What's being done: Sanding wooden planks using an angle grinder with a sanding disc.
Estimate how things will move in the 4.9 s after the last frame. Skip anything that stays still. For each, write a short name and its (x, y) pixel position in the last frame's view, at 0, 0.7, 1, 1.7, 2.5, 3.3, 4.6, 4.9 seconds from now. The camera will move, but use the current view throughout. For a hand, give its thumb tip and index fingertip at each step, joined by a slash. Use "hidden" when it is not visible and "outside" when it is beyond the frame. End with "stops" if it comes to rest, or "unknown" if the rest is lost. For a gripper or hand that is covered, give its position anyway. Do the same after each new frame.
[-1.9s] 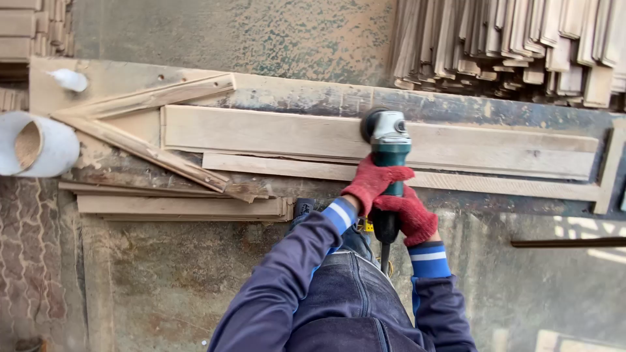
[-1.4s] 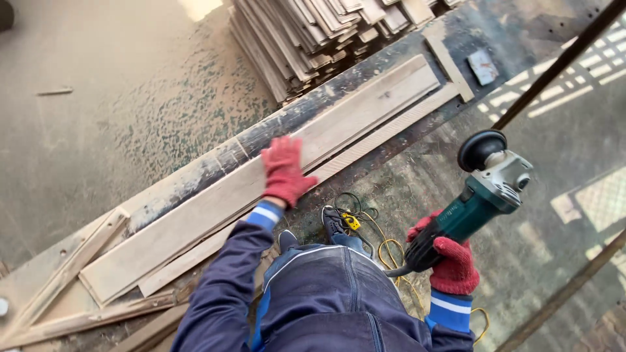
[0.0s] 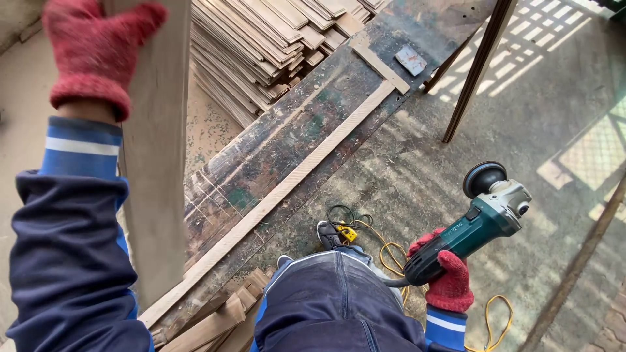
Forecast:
teal angle grinder: (471, 227) (451, 197) (431, 192) (409, 179) (417, 174) (257, 229) outside (157, 323)
long wide wooden plank: (155, 108) (166, 174) (197, 211) (212, 197) (217, 188) (200, 203) stops
left hand: (154, 1)/(133, 7) (158, 177)/(156, 188) (201, 200)/(208, 211) (217, 206)/(208, 213) (217, 183)/(194, 177) outside outside/(182, 337) (173, 317)/(176, 302)
right hand: (443, 260)/(437, 233) (430, 235)/(421, 210) (412, 233)/(403, 206) (398, 216)/(386, 193) (405, 209)/(394, 188) (270, 266)/(258, 247) outside outside/(180, 349)

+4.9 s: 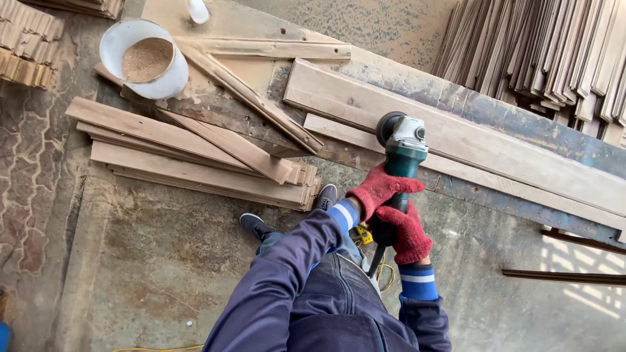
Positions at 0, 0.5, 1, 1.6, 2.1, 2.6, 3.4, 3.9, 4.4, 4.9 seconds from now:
teal angle grinder: (401, 168) (416, 158) (402, 153) (353, 137) (304, 123) (311, 125) (310, 123) (353, 133) (383, 136) (321, 121)
left hand: (422, 186)/(410, 172) (434, 176)/(422, 167) (420, 173)/(407, 160) (376, 150)/(364, 141) (330, 130)/(319, 130) (333, 135)/(324, 133) (336, 134)/(326, 133) (374, 149)/(364, 141) (400, 156)/(393, 148) (342, 131)/(333, 129)
right hand: (375, 212)/(385, 201) (386, 199)/(395, 190) (377, 196)/(385, 185) (332, 186)/(341, 173) (298, 175)/(307, 161) (299, 177)/(311, 164) (295, 177)/(307, 163) (329, 177)/(341, 169) (354, 178)/(366, 172) (306, 169)/(317, 157)

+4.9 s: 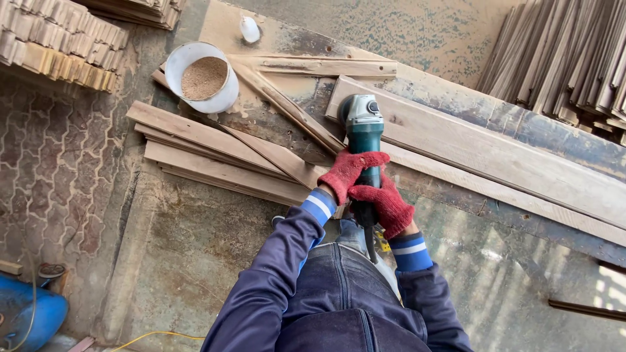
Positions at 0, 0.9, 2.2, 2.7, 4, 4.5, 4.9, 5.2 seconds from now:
teal angle grinder: (364, 145) (356, 139) (401, 164) (465, 191) (474, 194) (460, 187) (447, 178) (494, 200)
left hand: (384, 155)/(374, 151) (377, 153)/(369, 149) (422, 181)/(410, 176) (476, 215)/(465, 198) (486, 213)/(474, 204) (473, 203)/(461, 194) (467, 195)/(452, 189) (513, 223)/(492, 206)
right hand: (347, 192)/(357, 180) (342, 192)/(352, 180) (375, 207)/(386, 199) (429, 223)/(437, 219) (446, 230)/(453, 221) (435, 227)/(442, 218) (425, 219)/(431, 211) (468, 232)/(473, 227)

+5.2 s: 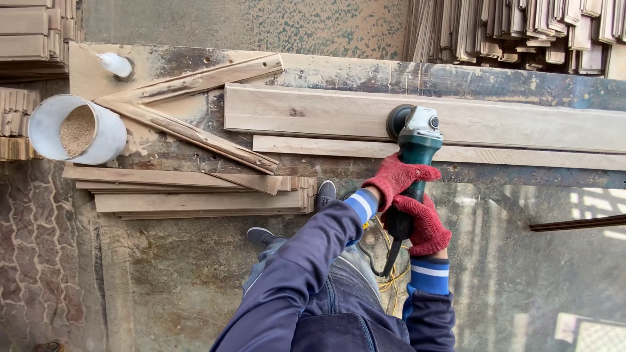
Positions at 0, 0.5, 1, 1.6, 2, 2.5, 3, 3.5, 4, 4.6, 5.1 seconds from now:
teal angle grinder: (415, 158) (318, 151) (247, 146) (356, 154) (276, 147) (275, 146) (267, 150) (323, 150) (340, 148) (243, 144) (237, 144)
left hand: (440, 176)/(423, 163) (340, 160)/(330, 157) (269, 148)/(268, 145) (382, 167)/(371, 154) (301, 153)/(294, 150) (300, 151)/(293, 149) (294, 153)/(288, 151) (347, 163)/(341, 155) (350, 163)/(353, 152) (264, 150)/(263, 145) (267, 146)/(260, 144)
right hand: (392, 201)/(399, 193) (309, 204)/(319, 189) (239, 201)/(252, 185) (328, 205)/(340, 193) (271, 204)/(283, 189) (266, 203)/(281, 188) (262, 203)/(275, 187) (305, 205)/(317, 190) (325, 200)/(335, 188) (248, 198)/(259, 182) (238, 200)/(253, 185)

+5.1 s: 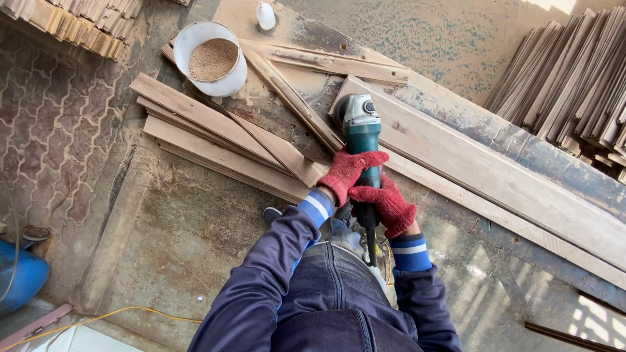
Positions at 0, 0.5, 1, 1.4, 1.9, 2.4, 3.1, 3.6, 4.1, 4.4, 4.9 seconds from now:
teal angle grinder: (362, 144) (364, 143) (387, 157) (444, 195) (359, 155) (413, 177) (402, 171) (420, 177) (442, 189) (395, 168) (452, 205)
left hand: (390, 158)/(374, 152) (386, 154)/(374, 150) (409, 172)/(397, 165) (460, 216)/(446, 199) (380, 171)/(368, 164) (433, 196)/(421, 181) (421, 185)/(408, 174) (444, 198)/(429, 188) (461, 212)/(448, 199) (420, 183)/(407, 173) (472, 229)/(458, 212)
right hand: (347, 194)/(357, 185) (348, 192)/(357, 183) (367, 208)/(377, 197) (409, 233)/(418, 226) (338, 207)/(347, 196) (382, 221)/(392, 211) (377, 218)/(386, 208) (396, 221)/(405, 216) (413, 227)/(420, 226) (373, 211)/(384, 204) (418, 242)/(426, 237)

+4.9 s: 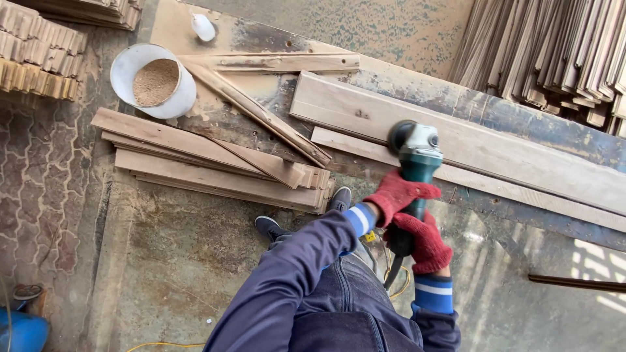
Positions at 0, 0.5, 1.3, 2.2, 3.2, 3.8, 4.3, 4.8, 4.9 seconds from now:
teal angle grinder: (416, 174) (369, 150) (400, 160) (320, 133) (345, 160) (471, 202) (409, 173) (427, 171) (409, 169)
left hand: (440, 193)/(426, 180) (391, 163)/(378, 153) (423, 179)/(409, 166) (348, 142)/(335, 140) (368, 170)/(355, 164) (481, 222)/(463, 204) (431, 188)/(416, 188) (448, 187)/(431, 175) (434, 188)/(426, 187)
right hand: (388, 218)/(397, 211) (347, 201)/(359, 191) (369, 204)/(380, 199) (315, 186)/(325, 174) (336, 211)/(344, 200) (441, 238)/(446, 229) (398, 219)/(402, 208) (408, 215)/(413, 207) (393, 214)/(399, 204)

